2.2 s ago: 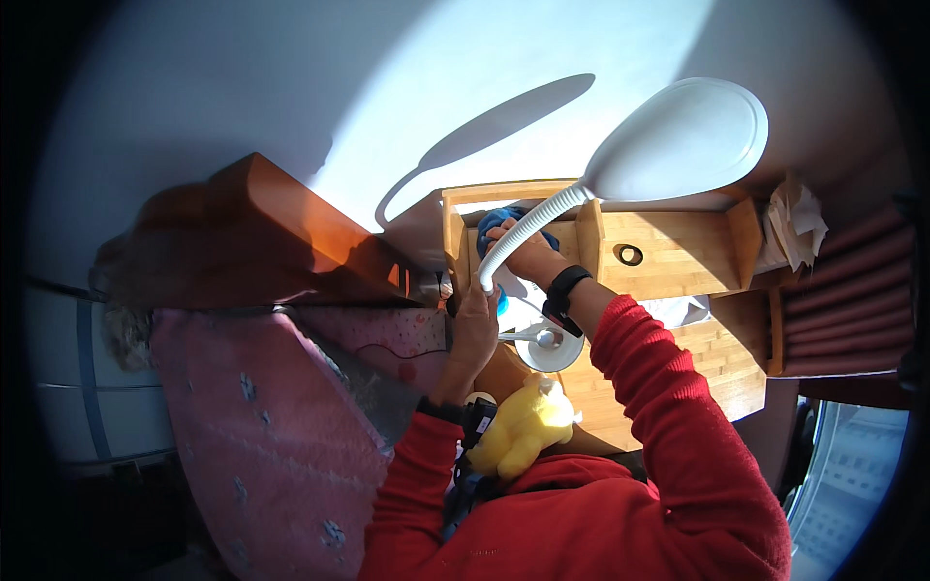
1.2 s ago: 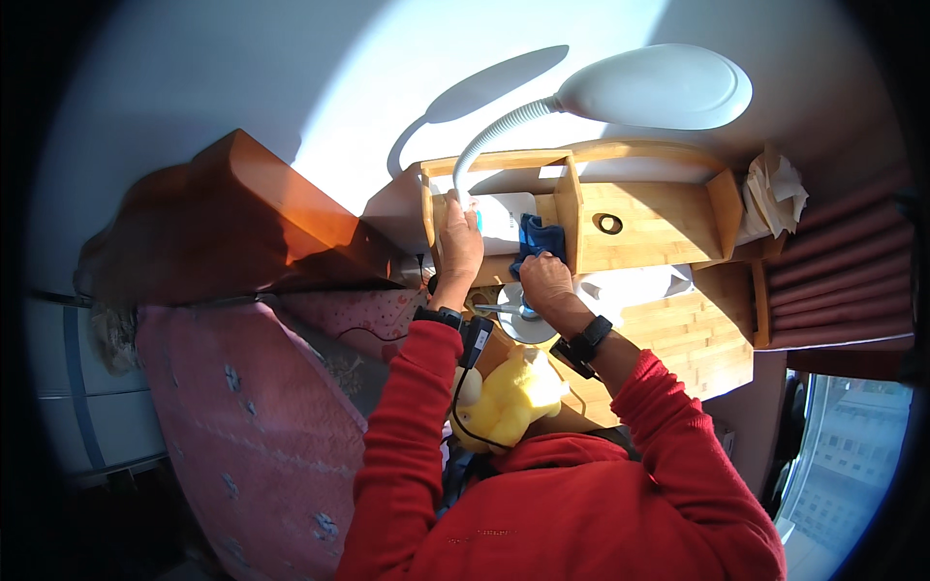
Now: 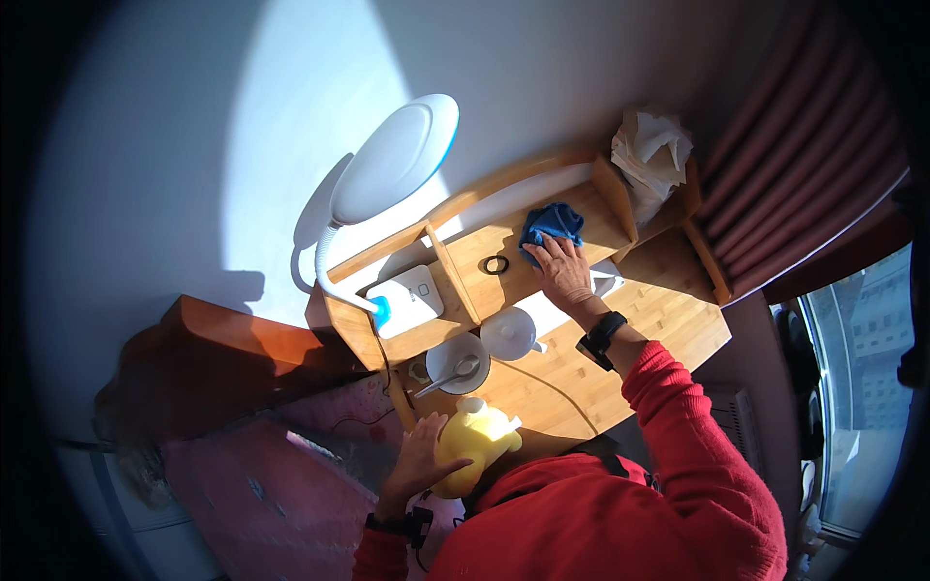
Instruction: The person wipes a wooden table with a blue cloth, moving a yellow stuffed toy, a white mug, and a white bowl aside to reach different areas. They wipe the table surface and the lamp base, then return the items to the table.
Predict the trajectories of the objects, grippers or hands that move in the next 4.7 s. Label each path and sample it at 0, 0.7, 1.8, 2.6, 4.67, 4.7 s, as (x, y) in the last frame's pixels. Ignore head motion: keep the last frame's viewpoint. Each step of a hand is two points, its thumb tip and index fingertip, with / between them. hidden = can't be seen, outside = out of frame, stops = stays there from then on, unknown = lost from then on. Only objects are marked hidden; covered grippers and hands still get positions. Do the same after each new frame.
blue cloth: (552, 228) (569, 223) (608, 337) (603, 337) (635, 337) (635, 337)
yellow stuffed toy: (474, 442) (475, 440) (575, 240) (566, 224) (555, 206) (555, 206)
left hand: (468, 461)/(442, 415) (488, 461)/(453, 417) (546, 273)/(561, 203) (531, 275)/(517, 207) (558, 214)/(573, 185) (556, 213)/(568, 182)
right hand: (538, 264)/(530, 241) (574, 264)/(564, 245) (615, 362)/(622, 337) (602, 376)/(607, 336) (556, 257)/(580, 244) (556, 259)/(581, 242)

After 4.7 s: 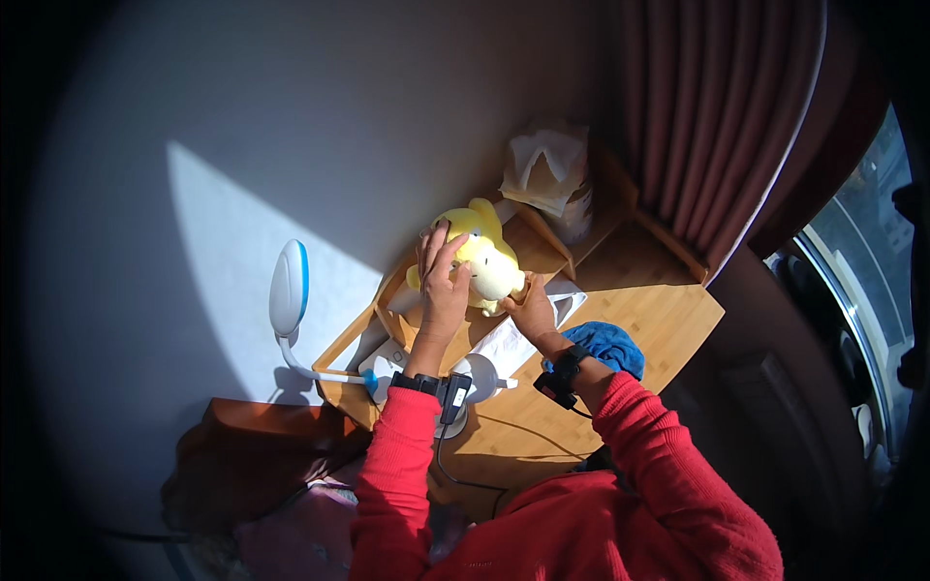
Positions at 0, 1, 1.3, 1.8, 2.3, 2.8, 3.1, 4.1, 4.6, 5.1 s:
blue cloth: (604, 349) (612, 315) (619, 274) (614, 283) (600, 369) (519, 377) (494, 398) (518, 374) (546, 385) (521, 371)
yellow stuffed toy: (477, 256) (436, 298) stops
white lidded mug: (478, 378) (478, 378) (478, 378) (476, 381) (500, 391) (503, 408) (502, 417) (514, 411) stops
left hand: (464, 267)/(463, 237) (458, 398)/(450, 374) (496, 418)/(484, 412) (513, 391)/(510, 391) (521, 416)/(522, 414) (527, 426)/(494, 398) (524, 427)/(497, 399) (514, 429)/(509, 382) (534, 425)/(492, 399) (522, 429)/(503, 381)
right hand: (503, 300)/(525, 276) (625, 339)/(622, 317) (618, 292)/(625, 274) (624, 312)/(626, 296) (612, 404)/(610, 390) (531, 411)/(531, 396) (506, 399)/(509, 386) (522, 368)/(533, 362) (550, 378)/(550, 374) (530, 370)/(542, 365)

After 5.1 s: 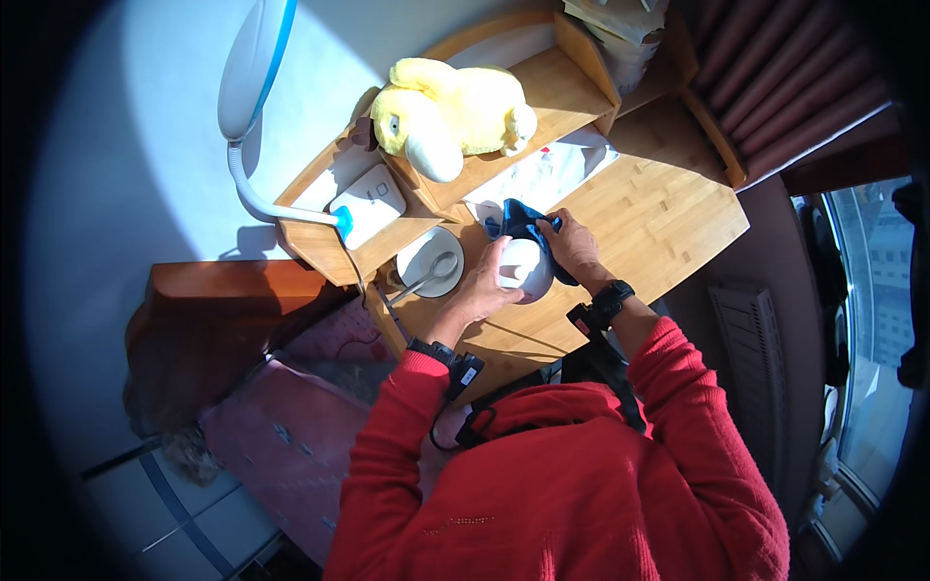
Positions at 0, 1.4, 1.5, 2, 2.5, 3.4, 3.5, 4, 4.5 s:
blue cloth: (529, 225) (514, 227) (490, 245) (556, 236) (489, 253) (521, 259) (522, 258) (568, 271) (557, 265)
white lidded mug: (523, 269) (520, 284) (524, 287) (525, 281) (527, 294) (508, 291) (512, 291) (517, 297) (521, 298)
left hand: (523, 296)/(505, 235) (534, 305)/(498, 247) (531, 306)/(498, 247) (519, 319)/(499, 249) (527, 305)/(484, 248) (517, 321)/(492, 299) (519, 321)/(493, 299) (504, 325)/(500, 305) (504, 339)/(492, 308)
right hand: (539, 226)/(550, 224) (522, 253)/(519, 239) (504, 258)/(505, 239) (581, 232)/(578, 240) (494, 262)/(498, 240) (523, 271)/(528, 251) (527, 258)/(535, 245) (582, 270)/(575, 259) (579, 264)/(576, 261)

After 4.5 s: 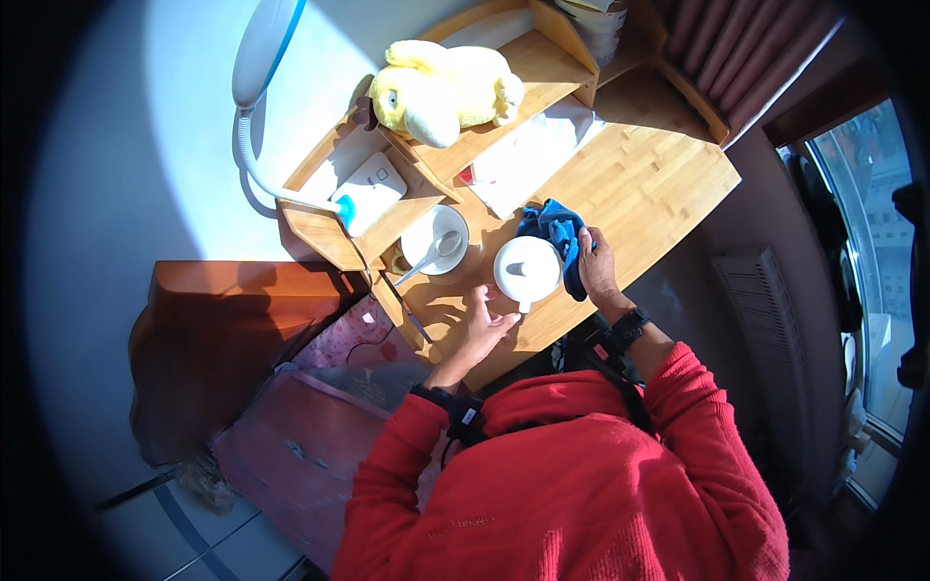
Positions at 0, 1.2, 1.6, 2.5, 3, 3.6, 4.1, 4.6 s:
blue cloth: (559, 235) (571, 246) (585, 242) (589, 203) stops
white lidded mug: (527, 270) (528, 271) (527, 272) (526, 263) (536, 249) (561, 65) (527, 43) (531, 44)
left hand: (515, 313)/(500, 284) (524, 305)/(524, 249) (528, 309)/(523, 243) (530, 290)/(526, 231) (539, 278)/(540, 214) (573, 96)/(559, 31) (545, 63)/(509, 11) (537, 60)/(534, 23)
right hand: (581, 230)/(577, 230) (599, 235)/(573, 241) (616, 240)/(625, 223) (586, 232)/(586, 212) stops

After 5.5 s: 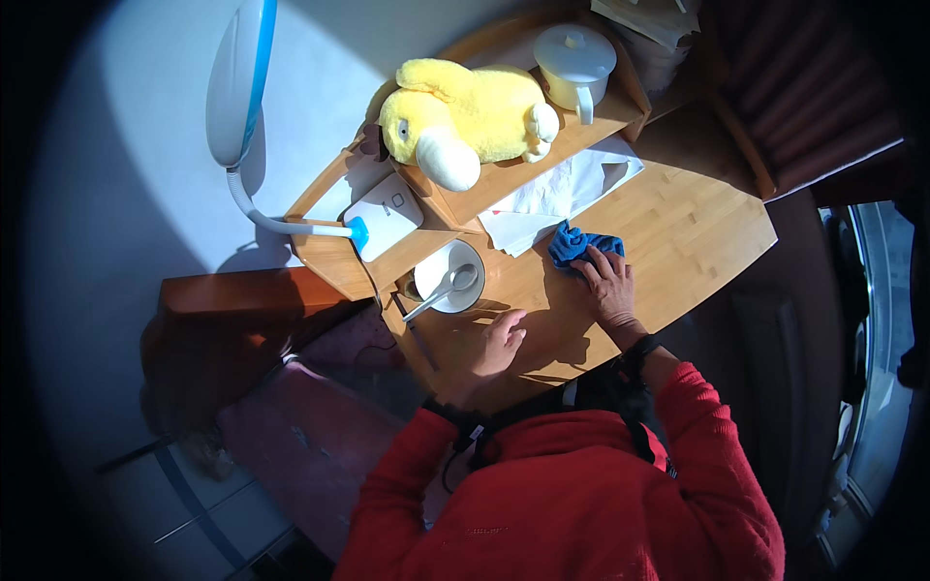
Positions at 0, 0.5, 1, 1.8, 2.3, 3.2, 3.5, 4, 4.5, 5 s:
blue cloth: (581, 247) (606, 244) (503, 346) (504, 342) (503, 343) (461, 262) (497, 338) (507, 360) (452, 322) (530, 345)
white bowl with spoon: (449, 276) (449, 276) (449, 276) (459, 270) (442, 305) (417, 328) (447, 299) (462, 271) stops
left hand: (520, 333)/(522, 313) (500, 343)/(508, 327) (465, 331)/(460, 312) (457, 292)/(454, 278) (436, 327)/(436, 309) (414, 354)/(422, 337) (443, 321)/(451, 306) (459, 292)/(460, 279) (411, 348)/(416, 335) (421, 366)/(425, 355)
right hand: (583, 280)/(577, 262) (615, 273)/(611, 253) (525, 372)/(508, 366) (527, 370)/(512, 362) (526, 374)/(512, 363) (473, 290)/(464, 274) (516, 365)/(500, 355) (535, 386)/(516, 375) (466, 352)/(453, 338) (559, 366)/(542, 359)

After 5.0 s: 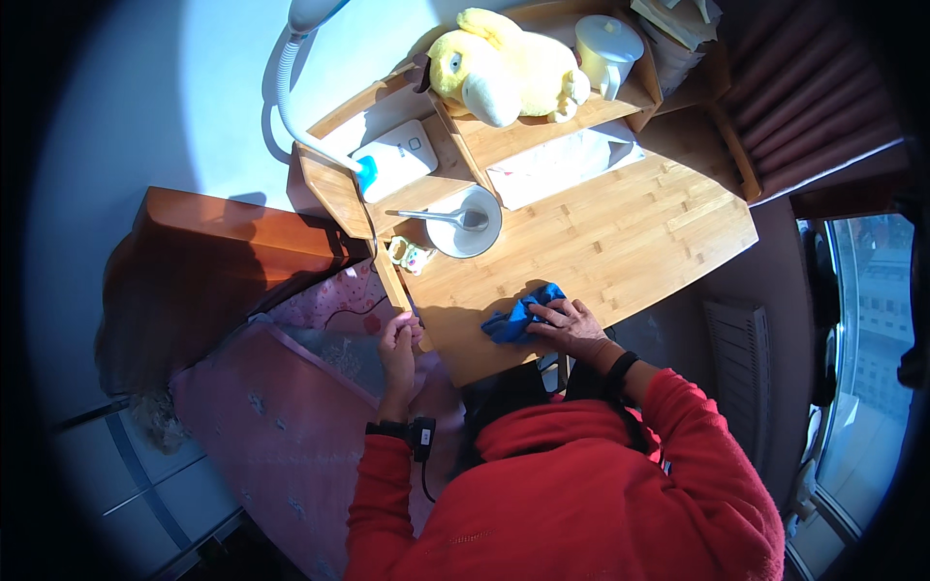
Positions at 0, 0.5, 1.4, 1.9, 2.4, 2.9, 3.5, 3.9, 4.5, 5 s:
blue cloth: (520, 314) (643, 214) hidden hidden (746, 219) (629, 284) (597, 274) (606, 245) (637, 198) (659, 164)
left hand: (405, 326)/(410, 315) (457, 341)/(445, 319) (505, 366)/(463, 313) (508, 368)/(467, 308) (506, 359)/(473, 299) (513, 351)/(484, 294) (518, 351)/(485, 293) (518, 356)/(481, 297) (524, 362)/(471, 307) (508, 361)/(469, 308)
right hand: (547, 338)/(532, 328) (633, 248)/(632, 232) (635, 138)/(638, 132) (681, 138)/(679, 127) (739, 240)/(746, 226) (642, 271)/(630, 264) (587, 317)/(577, 292) (623, 268)/(615, 249) (665, 139)/(666, 126) (677, 190)/(678, 174)

